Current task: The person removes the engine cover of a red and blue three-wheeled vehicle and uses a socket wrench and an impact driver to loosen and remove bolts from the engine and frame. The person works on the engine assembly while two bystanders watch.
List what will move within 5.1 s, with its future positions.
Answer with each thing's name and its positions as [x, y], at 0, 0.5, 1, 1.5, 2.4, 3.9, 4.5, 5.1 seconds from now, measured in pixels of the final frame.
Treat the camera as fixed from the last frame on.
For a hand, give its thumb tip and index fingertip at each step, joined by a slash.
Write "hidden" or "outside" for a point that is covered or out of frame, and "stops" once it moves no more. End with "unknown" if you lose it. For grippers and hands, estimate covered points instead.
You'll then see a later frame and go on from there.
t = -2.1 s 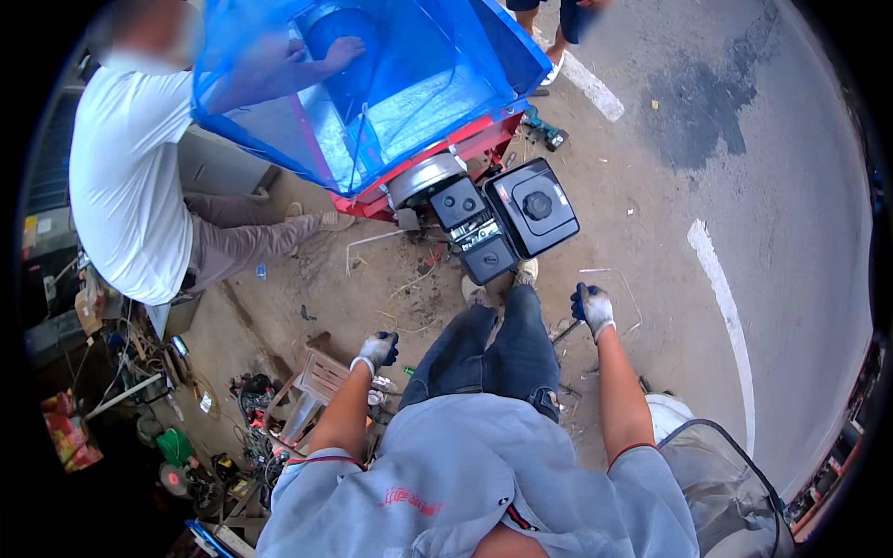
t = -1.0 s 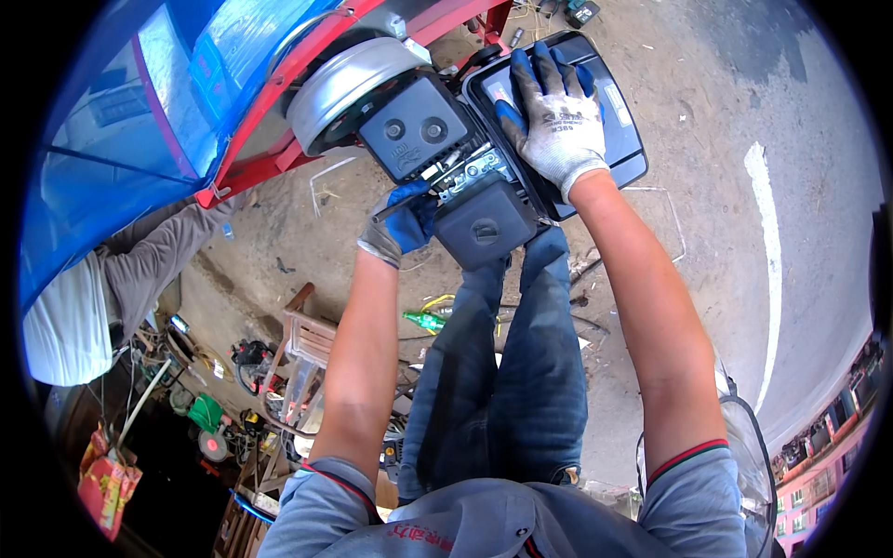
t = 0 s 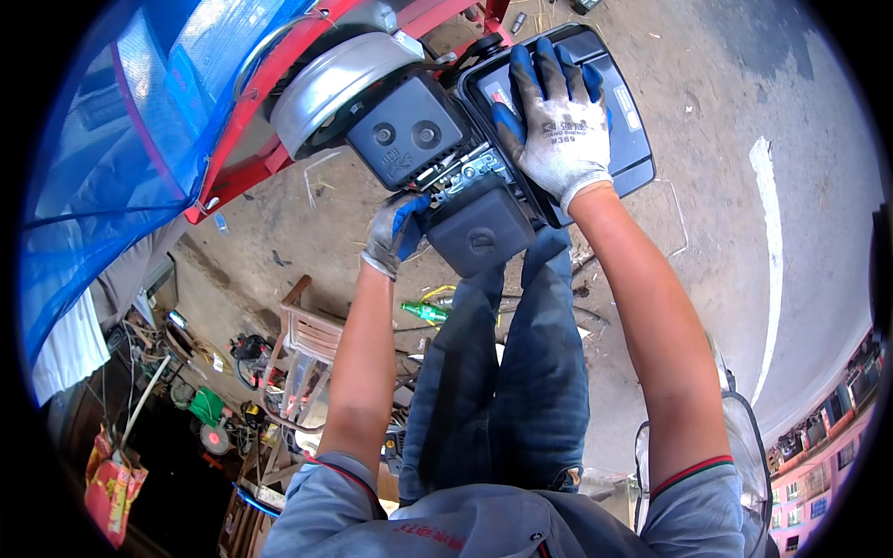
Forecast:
Y-shaped three-way socket wrench: [426, 187] [427, 183] [428, 177] [423, 190] [421, 189] [418, 187] [539, 360] [675, 208]
left hand: [423, 197]/[430, 192] [428, 206]/[430, 197] [429, 205]/[429, 196] [398, 200]/[399, 179] [381, 183]/[378, 169] [376, 187]/[367, 167] [466, 382]/[463, 356] [611, 127]/[614, 91]

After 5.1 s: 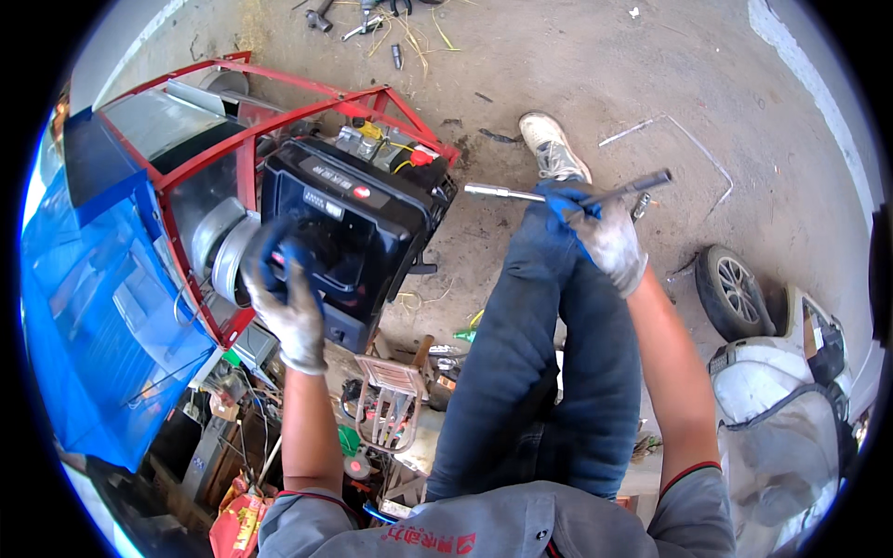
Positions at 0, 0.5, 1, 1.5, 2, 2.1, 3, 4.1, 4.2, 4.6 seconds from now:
Y-shaped three-way socket wrench: [572, 199] [467, 127] [430, 135] [435, 138] [435, 140] [434, 141] [447, 127] [442, 144] [443, 143] [404, 108]
left hand: [297, 255]/[277, 228] [278, 183]/[255, 180] [274, 182]/[251, 188] [275, 181]/[256, 181] [282, 171]/[257, 184] [281, 176]/[255, 187] [275, 183]/[252, 185] unknown
right hand: [561, 211]/[553, 196] [451, 136]/[442, 144] [419, 131]/[416, 143] [421, 136]/[432, 125] [444, 133]/[446, 133] [444, 132]/[447, 133] [442, 129]/[435, 140] [429, 148]/[436, 152] [430, 145]/[437, 152] [398, 110]/[397, 120]

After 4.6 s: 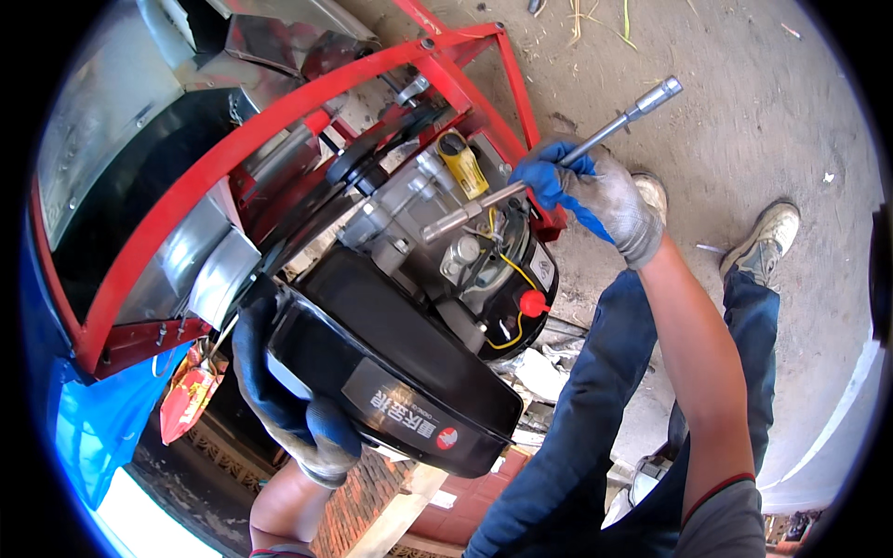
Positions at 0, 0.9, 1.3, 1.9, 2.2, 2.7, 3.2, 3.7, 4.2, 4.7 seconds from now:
Y-shaped three-way socket wrench: [547, 170] [538, 155] [525, 146] [508, 173] [532, 135] [526, 132] [511, 141] [519, 143] [544, 110] [550, 166]
left hand: [320, 417]/[243, 314] [327, 422]/[247, 316] [331, 415]/[247, 323] [414, 294]/[375, 207] [453, 225]/[438, 205] [446, 214]/[429, 188] [357, 351]/[321, 273] [358, 344]/[311, 277] [340, 343]/[314, 279] [332, 351]/[310, 285]
right hand: [538, 177]/[523, 176] [515, 159]/[531, 153] [521, 170]/[527, 159] [511, 200]/[518, 179] [484, 186]/[485, 168] [535, 144]/[517, 122] [517, 165]/[519, 95] [519, 157]/[512, 141] [523, 115]/[548, 123] [523, 163]/[511, 163]

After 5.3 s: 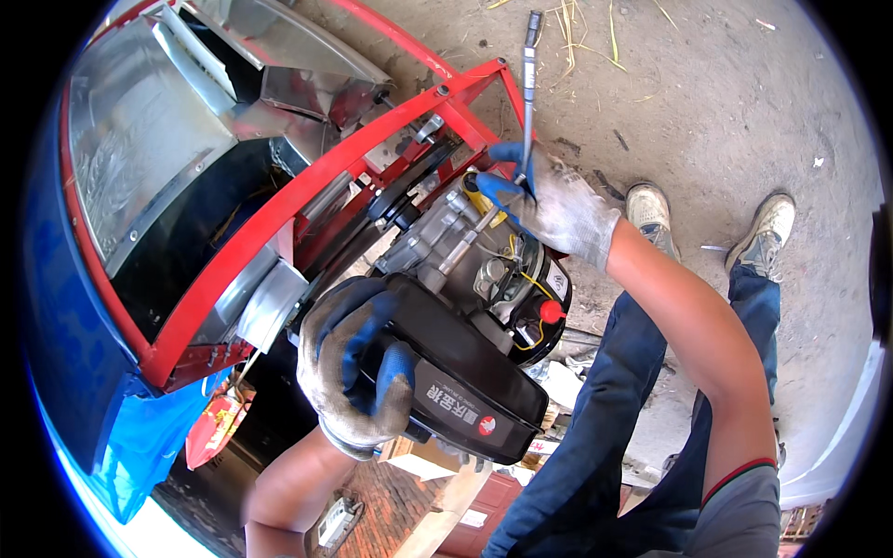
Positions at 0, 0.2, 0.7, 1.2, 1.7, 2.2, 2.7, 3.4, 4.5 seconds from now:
Y-shaped three-way socket wrench: [522, 181] [528, 182] [519, 181] [832, 330] hidden hidden hidden hidden [267, 357]
left hand: [398, 359]/[380, 303] [401, 360]/[381, 302] [404, 358]/[379, 302] [424, 325]/[365, 268] [568, 473]/[573, 448] [528, 490]/[543, 468] [655, 471]/[666, 461] [601, 444]/[611, 444] [443, 406]/[450, 400]
right hand: [489, 191]/[507, 169] [492, 189]/[512, 172] [495, 179]/[529, 179] [831, 317]/[812, 339] unknown

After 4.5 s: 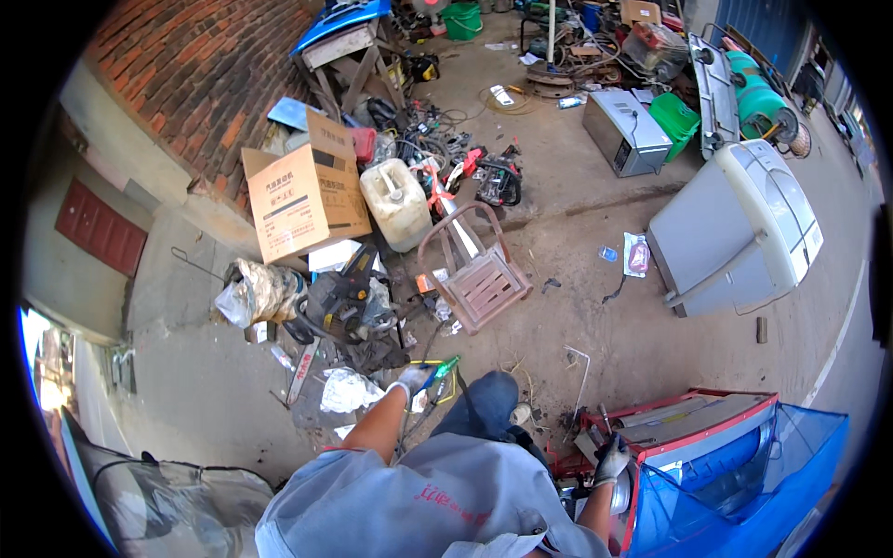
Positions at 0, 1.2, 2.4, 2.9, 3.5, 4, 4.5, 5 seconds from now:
Y-shaped three-way socket wrench: [614, 446] [669, 198] [631, 309] [633, 247] [677, 244] [683, 286] [827, 319] [622, 276]
grey metal piece with orange rope and cable loop: [444, 202] [444, 202] [419, 175] [408, 77] [455, 115] [591, 120] [534, 130] [533, 140]
left hand: [412, 374]/[410, 374] [540, 208]/[522, 208] [625, 297]/[626, 303] [623, 236]/[630, 243] [668, 245]/[670, 246] [681, 279]/[650, 281] [635, 142]/[668, 124] [621, 271]/[581, 269]
right hand: [603, 428]/[596, 434] [661, 196]/[657, 203] [384, 121]/[384, 132] outside outside unknown

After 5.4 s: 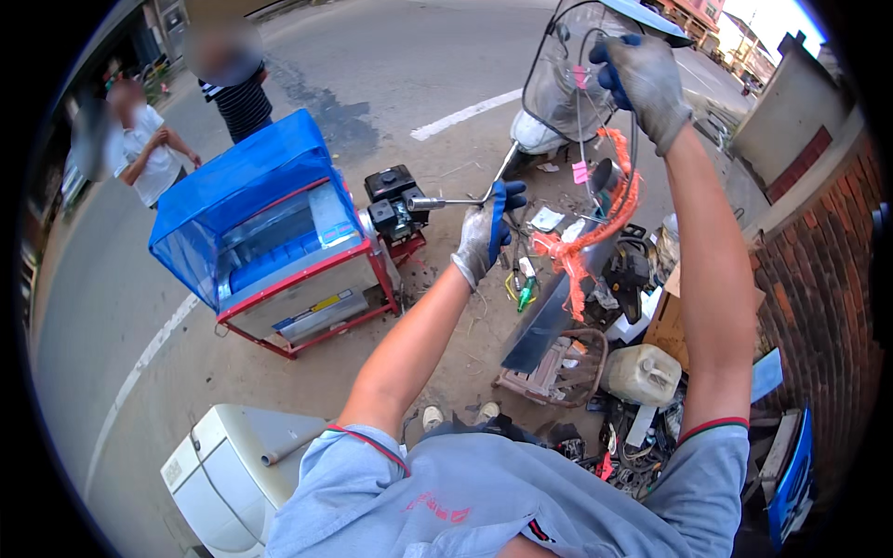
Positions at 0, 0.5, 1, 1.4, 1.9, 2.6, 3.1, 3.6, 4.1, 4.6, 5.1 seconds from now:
Y-shaped three-way socket wrench: [484, 201] [359, 219] [352, 438] [353, 408] [377, 390] [397, 438] [407, 438] [414, 438] [410, 426] [399, 443] [418, 419]
grey metal piece with orange rope and cable loop: [572, 258] [573, 273] [606, 315] [672, 378] [661, 404] [617, 383] [616, 390] [621, 404] [618, 391] [615, 377] [635, 349]
left hand: [504, 186]/[524, 192] [362, 203]/[376, 199] [352, 421]/[368, 433] [360, 393]/[372, 409] [385, 375]/[394, 390] [403, 418]/[412, 430] [410, 423]/[421, 432] [410, 427]/[423, 435] [413, 411]/[424, 421] [403, 427]/[414, 438] [417, 411]/[427, 422]
right hand: [606, 45]/[598, 60] [617, 72]/[612, 90] [718, 198]/[707, 201] [791, 329]/[784, 322] [729, 390]/[721, 385] [647, 379]/[642, 382] [636, 382]/[632, 386] [644, 395]/[642, 403] [649, 393]/[648, 392] [650, 390]/[649, 395] [642, 383]/[641, 386]

